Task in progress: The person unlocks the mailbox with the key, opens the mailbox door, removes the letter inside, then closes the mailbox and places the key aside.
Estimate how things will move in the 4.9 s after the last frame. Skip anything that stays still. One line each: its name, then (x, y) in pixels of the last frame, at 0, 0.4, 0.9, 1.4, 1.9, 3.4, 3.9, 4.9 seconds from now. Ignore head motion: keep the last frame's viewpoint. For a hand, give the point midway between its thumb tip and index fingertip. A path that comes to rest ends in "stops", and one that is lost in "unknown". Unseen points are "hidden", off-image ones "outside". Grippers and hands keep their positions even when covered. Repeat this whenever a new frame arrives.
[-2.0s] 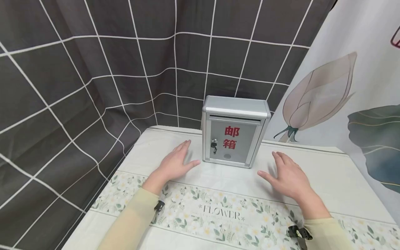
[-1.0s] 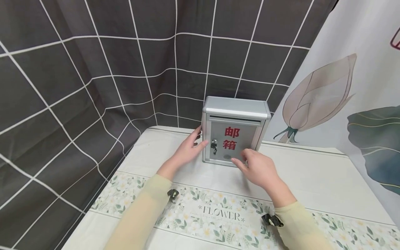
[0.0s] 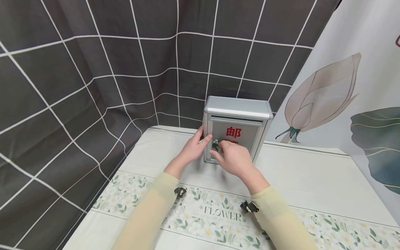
right hand: (218, 151) (219, 151) (219, 151) (219, 152) (220, 152) (220, 151) (220, 151) (222, 160)

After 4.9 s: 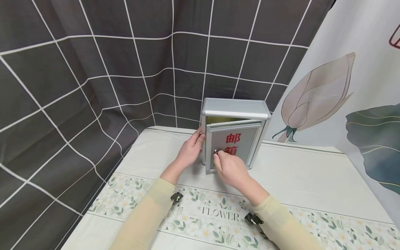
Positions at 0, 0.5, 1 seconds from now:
silver mailbox door with red characters: (233, 146) (235, 150) (240, 155)
bunch of black-headed keys: (216, 153) (220, 162) (229, 174)
right hand: (220, 160) (226, 169) (233, 177)

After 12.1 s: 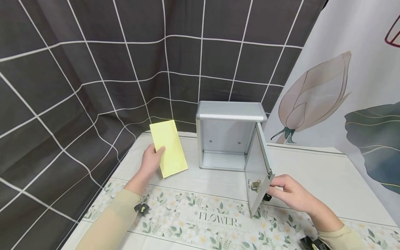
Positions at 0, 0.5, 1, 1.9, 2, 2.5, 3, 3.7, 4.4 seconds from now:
yellow envelope: (169, 148) (165, 152) (165, 156) (163, 159) stops
left hand: (164, 146) (159, 149) (159, 153) (151, 156) (151, 156) (154, 161) (169, 148) (197, 139) (201, 138)

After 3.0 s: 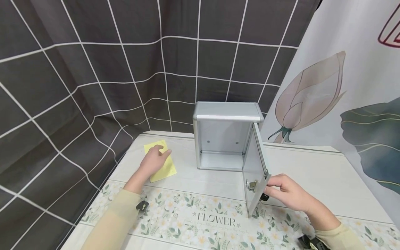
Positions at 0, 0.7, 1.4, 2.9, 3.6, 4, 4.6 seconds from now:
silver mailbox door with red characters: (255, 168) (255, 168) (253, 168) (229, 154) (227, 150) (226, 147) (226, 146)
bunch of black-headed keys: (265, 196) (265, 196) (262, 196) (217, 177) (212, 170) (209, 167) (208, 162)
left hand: (167, 149) (195, 140) (198, 139) stops
right hand: (263, 190) (263, 190) (262, 192) (217, 174) (211, 166) (209, 161) (207, 157)

